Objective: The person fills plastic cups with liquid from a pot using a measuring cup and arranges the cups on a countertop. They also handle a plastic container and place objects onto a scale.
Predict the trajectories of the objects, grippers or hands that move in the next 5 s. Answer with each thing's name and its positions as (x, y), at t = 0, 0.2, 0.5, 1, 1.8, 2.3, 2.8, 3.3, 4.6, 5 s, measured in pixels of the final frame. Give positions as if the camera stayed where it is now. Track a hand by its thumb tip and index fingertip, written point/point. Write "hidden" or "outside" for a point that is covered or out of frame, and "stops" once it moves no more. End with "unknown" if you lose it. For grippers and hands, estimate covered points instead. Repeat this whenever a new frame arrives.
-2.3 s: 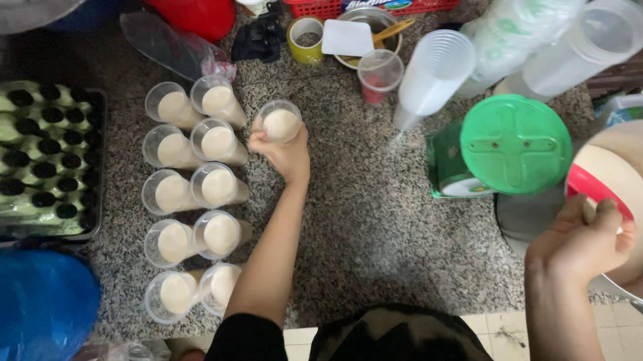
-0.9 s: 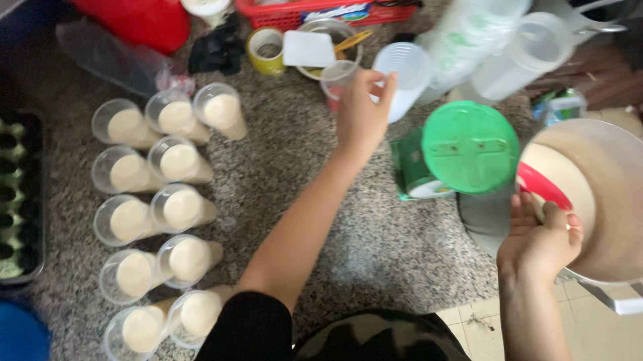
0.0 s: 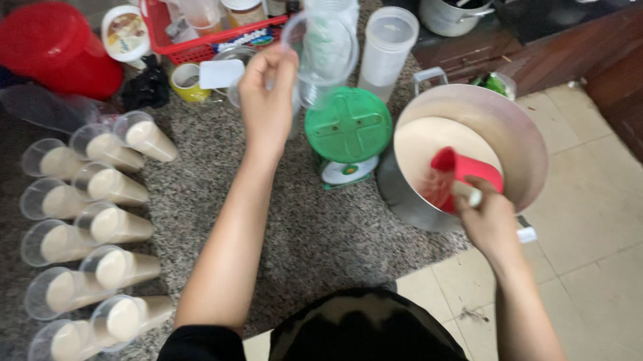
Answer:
red measuring scoop with white handle: (462, 180) (450, 176) (453, 174) (529, 109) (454, 38) (455, 34) (454, 40) (449, 47) (443, 47) (441, 48)
clear plastic cup: (318, 55) (352, 87) (365, 98) (370, 99) (366, 98) stops
left hand: (288, 55)/(290, 66) (325, 79)/(328, 93) (343, 86)/(342, 101) (350, 87)/(350, 98) (350, 84)/(349, 97) (346, 86)/(348, 97) (334, 89)/(348, 102) (333, 95)/(347, 108) (326, 98)/(339, 107) (326, 99)/(339, 107)
right hand: (461, 197)/(468, 181) (462, 185)/(459, 181) (533, 188)/(544, 183) outside (557, 126)/(605, 128) (542, 126)/(593, 136) (530, 128)/(580, 139) (524, 127)/(565, 142) (499, 125)/(542, 141) (494, 125)/(537, 142)

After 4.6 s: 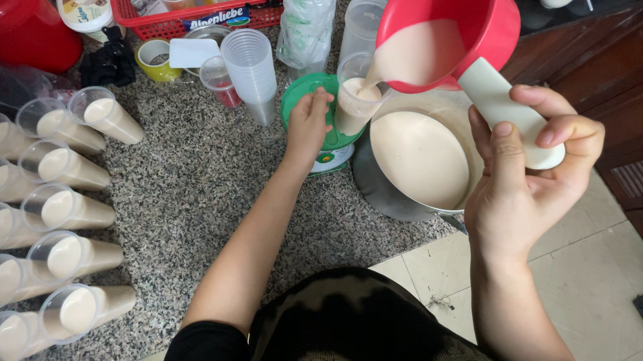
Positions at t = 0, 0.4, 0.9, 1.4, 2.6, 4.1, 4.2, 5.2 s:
red measuring scoop with white handle: (454, 42) (453, 43) (451, 42) (450, 42) (409, 139) (395, 139) (397, 144) (426, 167)
clear plastic cup: (360, 94) (360, 94) (360, 94) (360, 94) (225, 113) (107, 160) stops
clear plastic cup: hidden hidden hidden hidden hidden hidden (262, 60) (325, 63)
left hand: (320, 91)/(332, 101) (321, 92)/(333, 101) (321, 92)/(332, 102) (324, 100)/(328, 96) (255, 119)/(163, 110) (244, 113)/(241, 114) (249, 73)/(242, 77) (296, 64)/(296, 81)
right hand: (504, 121)/(545, 138) (500, 121)/(541, 138) (497, 119)/(539, 139) (523, 120)/(560, 130) (405, 140)/(416, 142) (389, 152)/(408, 148) (400, 152)/(421, 151) (454, 176)/(459, 169)

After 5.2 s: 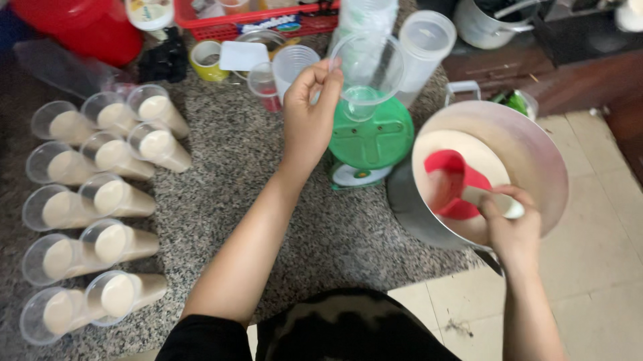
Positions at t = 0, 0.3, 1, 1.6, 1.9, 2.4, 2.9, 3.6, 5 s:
red measuring scoop with white handle: (457, 186) (442, 189) (567, 133) (518, 81) (516, 80) (513, 80) (502, 80) (504, 80) (510, 81)
clear plastic cup: (366, 75) (387, 107) (404, 118) (400, 117) stops
left hand: (337, 73)/(334, 90) (363, 99)/(363, 112) (386, 101)/(384, 111) (387, 101)/(385, 114) (385, 102)/(383, 114) (361, 112)/(371, 124) (349, 119)/(363, 128) (346, 120)/(362, 129) (380, 134)/(357, 103)
right hand: (486, 199)/(493, 192) (476, 202)/(474, 196) outside (616, 163)/outside (585, 160)/(625, 172) (573, 160)/(615, 175) (557, 158)/(591, 176) (541, 153)/(571, 176) (609, 162)/(629, 176)

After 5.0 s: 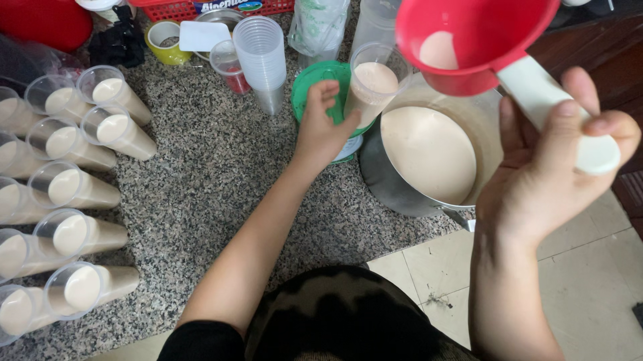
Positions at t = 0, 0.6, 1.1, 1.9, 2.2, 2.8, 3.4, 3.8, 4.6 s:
red measuring scoop with white handle: (480, 42) (450, 129) (428, 137) (422, 139) (418, 143) (453, 157) (463, 163) (435, 163) (498, 128)
clear plastic cup: (374, 85) (365, 68) (171, 152) (130, 174) (124, 181) stops
clear plastic cup: hidden hidden hidden hidden hidden (274, 45) (335, 57) (366, 90) (378, 95)
left hand: (358, 111)/(334, 81) (393, 86)/(315, 26) (206, 146)/(114, 154) (167, 164)/(113, 198) (250, 119)/(247, 117) (260, 48)/(255, 64) (299, 57)/(305, 65) (338, 79)/(337, 96) (358, 81)/(358, 94)
right hand: (571, 112)/(588, 125) (478, 146)/(496, 148) (449, 136)/(463, 139) (448, 135)/(458, 136) (449, 140)/(462, 145) (469, 165)/(489, 166) (456, 180)/(471, 164) (460, 172)/(456, 168) (606, 187)/(615, 185)

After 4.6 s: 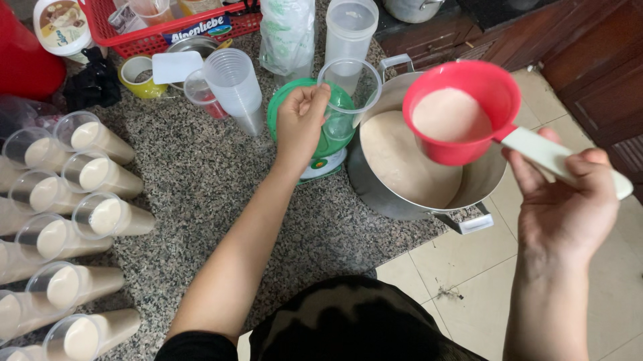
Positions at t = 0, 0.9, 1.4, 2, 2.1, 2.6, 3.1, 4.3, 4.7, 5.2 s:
red measuring scoop with white handle: (466, 114) (436, 39) (434, 36) (420, 37) (418, 37) (409, 37) (405, 37) (424, 46) (458, 97) (422, 138)
clear plastic cup: (346, 96) (347, 97) (346, 94) (340, 92) (340, 92) (340, 92) (340, 92) (340, 92) (350, 85) (287, 112)
left hand: (325, 86)/(327, 97) (330, 87)/(333, 95) (313, 90)/(327, 99) (285, 116)/(308, 123) (285, 119)/(308, 125) (282, 122)/(305, 127) (282, 122)/(305, 127) (304, 124)/(310, 123) (371, 107)/(307, 61) (323, 127)/(227, 102)
right hand: (575, 160)/(583, 156) (522, 113)/(552, 109) (508, 114)/(543, 113) (482, 113)/(514, 110) (479, 112)/(511, 110) (462, 108)/(494, 109) (455, 110)/(480, 110) (511, 105)/(530, 109) (538, 129)/(546, 141) (451, 143)/(471, 147)

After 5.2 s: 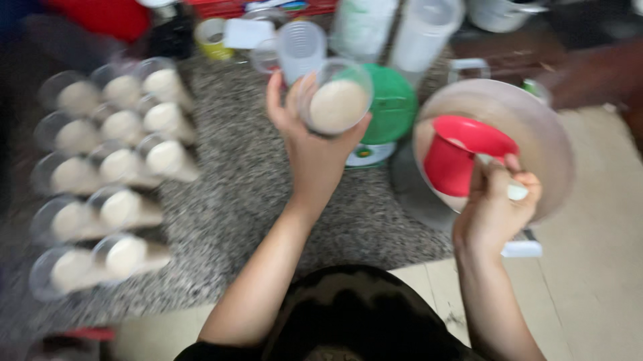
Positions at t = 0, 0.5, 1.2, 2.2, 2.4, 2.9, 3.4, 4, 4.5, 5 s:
red measuring scoop with white handle: (466, 155) (451, 153) (455, 153) (481, 172) (492, 181) (450, 171) (504, 163) (539, 67) (510, 55) (511, 49)
clear plastic cup: (335, 99) (177, 195) (166, 203) stops
clear plastic cup: hidden hidden hidden (309, 51) (310, 49) (342, 27) (393, 92) (405, 100) stops
left hand: (365, 122)/(280, 78) (209, 184)/(154, 199) (200, 188)/(155, 220) (298, 55)/(293, 66) (293, 47)/(292, 56) (316, 36)/(316, 51) (370, 84)/(367, 100) (388, 87)/(384, 100) (387, 89)/(385, 100) (357, 91)/(375, 101)
right hand: (497, 168)/(518, 177) (465, 153)/(486, 158) (476, 154)/(493, 160) (491, 183)/(504, 184) (469, 184)/(476, 171) (502, 194)/(513, 186) (608, 235)/(629, 241) outside (573, 162)/(627, 182) (559, 153)/(609, 181)

